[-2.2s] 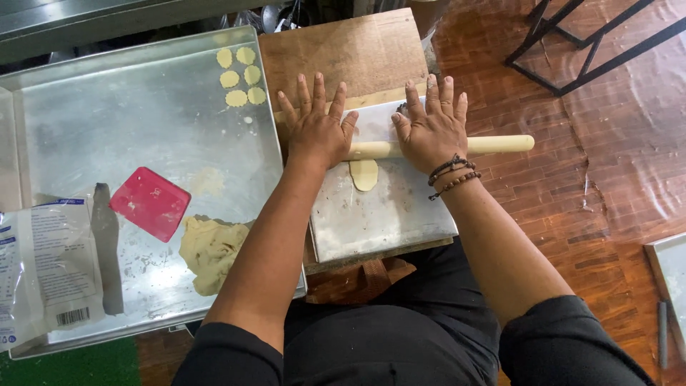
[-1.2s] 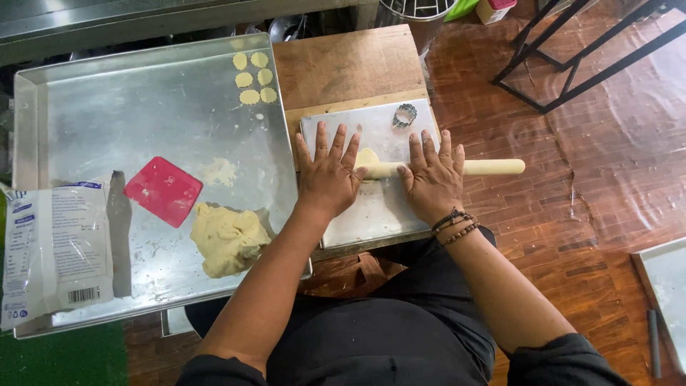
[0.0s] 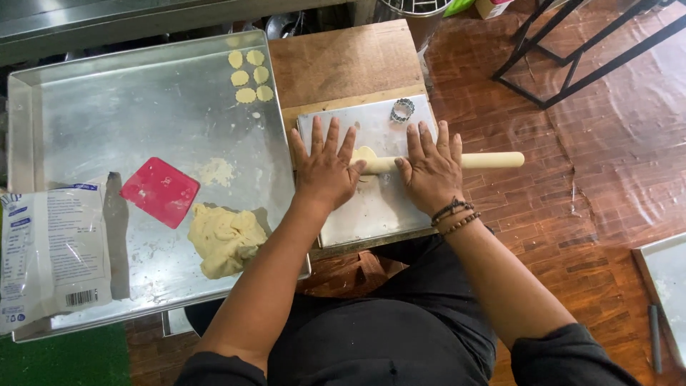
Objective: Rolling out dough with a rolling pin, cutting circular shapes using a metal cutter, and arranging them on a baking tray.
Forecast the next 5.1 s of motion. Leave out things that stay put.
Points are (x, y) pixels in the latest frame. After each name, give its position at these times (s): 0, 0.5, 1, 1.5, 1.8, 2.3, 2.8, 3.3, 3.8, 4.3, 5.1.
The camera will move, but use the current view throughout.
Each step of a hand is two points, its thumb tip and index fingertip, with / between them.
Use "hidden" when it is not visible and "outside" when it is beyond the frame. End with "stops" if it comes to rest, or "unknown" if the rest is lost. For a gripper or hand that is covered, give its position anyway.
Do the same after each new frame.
wooden rolling pin: (408, 163) (409, 147) (408, 139) (408, 150) (409, 161) (408, 176) (409, 185) (414, 198) (300, 217) (270, 227) (284, 226)
left hand: (366, 161)/(353, 131) (362, 125)/(350, 101) (358, 104)/(343, 82) (363, 132)/(351, 105) (363, 154)/(350, 124) (368, 193)/(348, 152) (364, 213)/(347, 172) (355, 225)/(345, 187) (297, 207)/(278, 188) (268, 204)/(257, 191) (290, 221)/(273, 205)
right hand: (395, 160)/(412, 128) (394, 124)/(409, 99) (392, 106)/(405, 81) (393, 130)/(407, 105) (396, 153)/(409, 124) (398, 184)/(411, 151) (415, 204)/(409, 171) (414, 204)/(403, 185) (289, 215)/(288, 193) (333, 172)/(334, 159) (389, 120)/(394, 117)

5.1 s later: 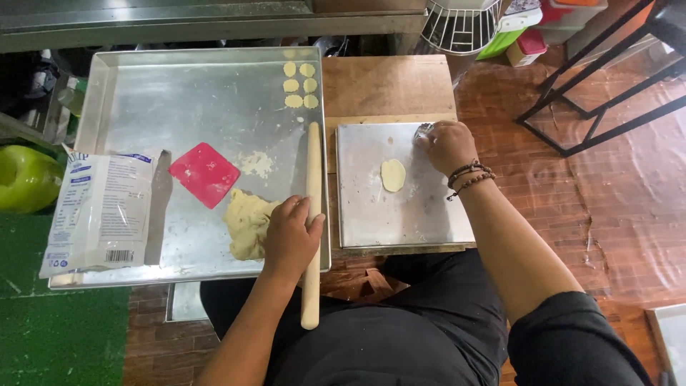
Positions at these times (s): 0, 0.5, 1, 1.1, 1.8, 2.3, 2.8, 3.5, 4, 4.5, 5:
fluted metal cutter: (424, 135) (397, 173) (395, 174) stops
left hand: (322, 214)/(307, 199) (247, 216)/(233, 204) (242, 217)/(229, 206) stops
right hand: (421, 140)/(426, 138) (397, 183)/(396, 159) (397, 184)/(396, 163) (398, 184)/(397, 163) (396, 183)/(389, 158) (392, 181)/(388, 163) (393, 183)/(390, 168) (394, 185)/(392, 171) (392, 185)/(389, 171) (391, 185)/(389, 170) (391, 183)/(387, 165)

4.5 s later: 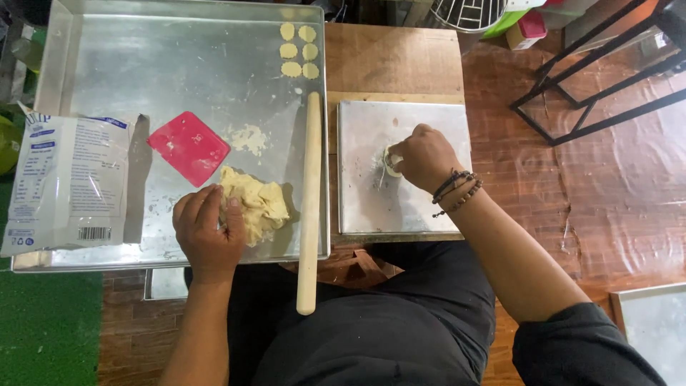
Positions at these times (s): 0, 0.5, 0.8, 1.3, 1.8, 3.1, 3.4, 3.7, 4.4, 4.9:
fluted metal cutter: (393, 160) (396, 160) (396, 161) (397, 159) (398, 158) hidden hidden hidden (430, 140) (430, 140)
dough trimming scrap: hidden hidden hidden hidden hidden hidden hidden (394, 159) (414, 183) (377, 171)
left hand: (234, 199)/(222, 190) (234, 200)/(222, 191) (233, 200)/(222, 190) (234, 200)/(223, 191) (234, 200)/(223, 191) (234, 201)/(225, 193) (234, 201)/(224, 192) (233, 201)/(223, 192) (233, 200)/(223, 192) (221, 203)/(216, 194)
right hand: (394, 170)/(392, 154) (395, 168)/(391, 148) (398, 170)/(393, 151) (399, 168)/(392, 146) (400, 166)/(398, 139) (400, 150)/(397, 146) (403, 149)/(399, 143) (404, 152)/(395, 152) (419, 172)/(421, 170) (375, 171)/(373, 159)

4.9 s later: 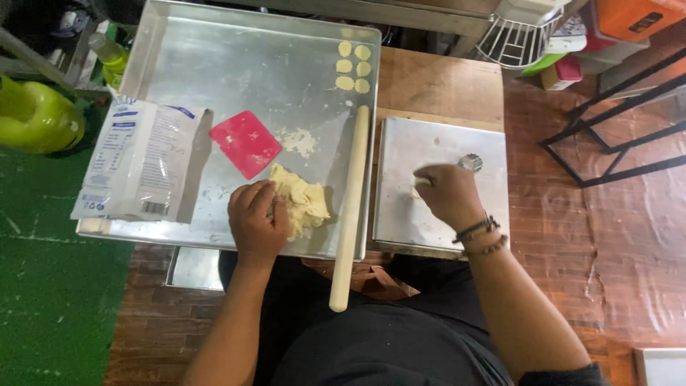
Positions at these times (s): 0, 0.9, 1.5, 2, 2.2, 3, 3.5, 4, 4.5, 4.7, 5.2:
pink plastic dough scraper: (245, 144) (245, 144) (239, 128) (313, 140) (412, 203) (455, 209) (451, 201) (455, 201) (452, 198) stops
left hand: (278, 195)/(275, 186) (261, 193)/(259, 179) (279, 138)/(242, 124) (312, 159)/(315, 130) (428, 229)/(434, 211) (418, 228)/(416, 210) (414, 228)/(416, 210) (413, 228)/(417, 211) (414, 230)/(418, 210) stops
right hand: (417, 185)/(416, 174) (321, 208)/(316, 206) (346, 244)/(338, 239) (398, 212)/(388, 202) (440, 207)/(427, 202) (479, 194)/(483, 195) (473, 189)/(478, 189) (476, 185)/(480, 185) (473, 181)/(477, 180) (472, 181)/(476, 179) (468, 182)/(471, 180)

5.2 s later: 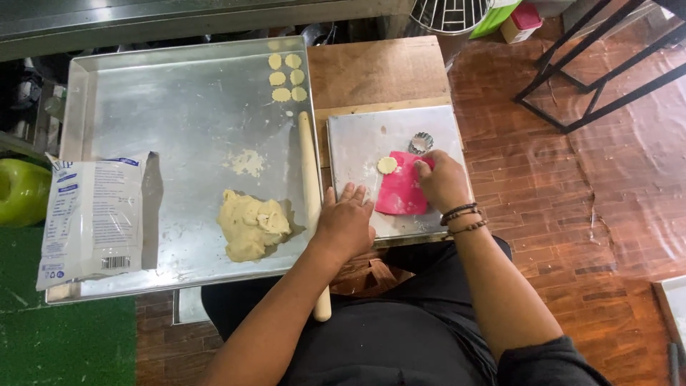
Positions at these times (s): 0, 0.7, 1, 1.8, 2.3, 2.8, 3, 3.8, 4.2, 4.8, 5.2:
pink plastic dough scraper: (404, 183) (398, 184) (398, 190) (388, 203) (391, 210) (393, 218) (393, 218) (303, 161) (256, 167) stops
small flattened dough round: (387, 165) (386, 164) (381, 168) (338, 159) (260, 92) (260, 64) stops
left hand: (371, 228)/(373, 203) (367, 225)/(369, 198) (366, 203)/(366, 187) (328, 161)/(331, 162) (253, 90)/(253, 90) (248, 56)/(252, 57) (247, 54)/(253, 55) (215, 174)/(218, 161) (235, 230)/(237, 215) (255, 245)/(256, 215) (266, 259)/(262, 213)
right hand: (418, 163)/(423, 159) (410, 164)/(413, 160) (410, 166)/(408, 161) (402, 177)/(400, 175) (401, 182)/(399, 180) (401, 184)/(398, 187) (401, 184)/(398, 186) (318, 148)/(321, 141) (268, 224)/(266, 218) (273, 241)/(270, 229) (268, 237)/(267, 233)

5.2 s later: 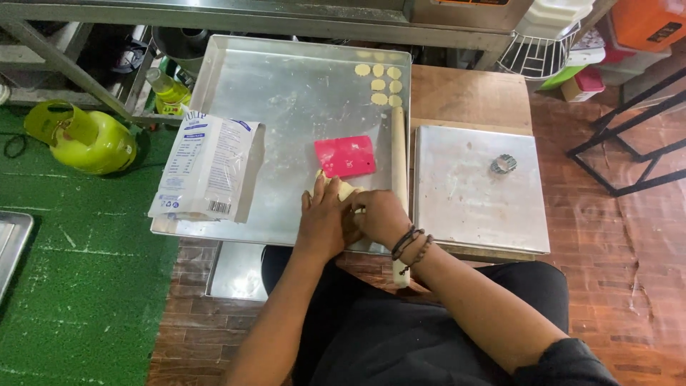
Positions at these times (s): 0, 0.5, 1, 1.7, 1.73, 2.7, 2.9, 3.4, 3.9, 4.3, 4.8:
small dough chunk: hidden (362, 216) (361, 211) (397, 225) (394, 225) hidden hidden hidden hidden hidden hidden
left hand: (353, 234)/(357, 192) (354, 220)/(359, 197) (355, 219)/(357, 197) (362, 218)/(375, 188) (372, 218)/(385, 187) (569, 270)/(581, 179) (590, 325)/(621, 215) (579, 266)/(594, 170) (559, 296)/(573, 195) (570, 276)/(582, 174) (567, 318)/(602, 219)
right hand: (357, 215)/(355, 212) (369, 219)/(363, 212) (371, 219)/(366, 213) (409, 224)/(394, 216) (406, 227)/(390, 216) (551, 225)/(488, 180) (553, 241)/(493, 198) (562, 220)/(498, 176) (547, 221)/(504, 194) (555, 208)/(489, 170) (537, 230)/(501, 183)

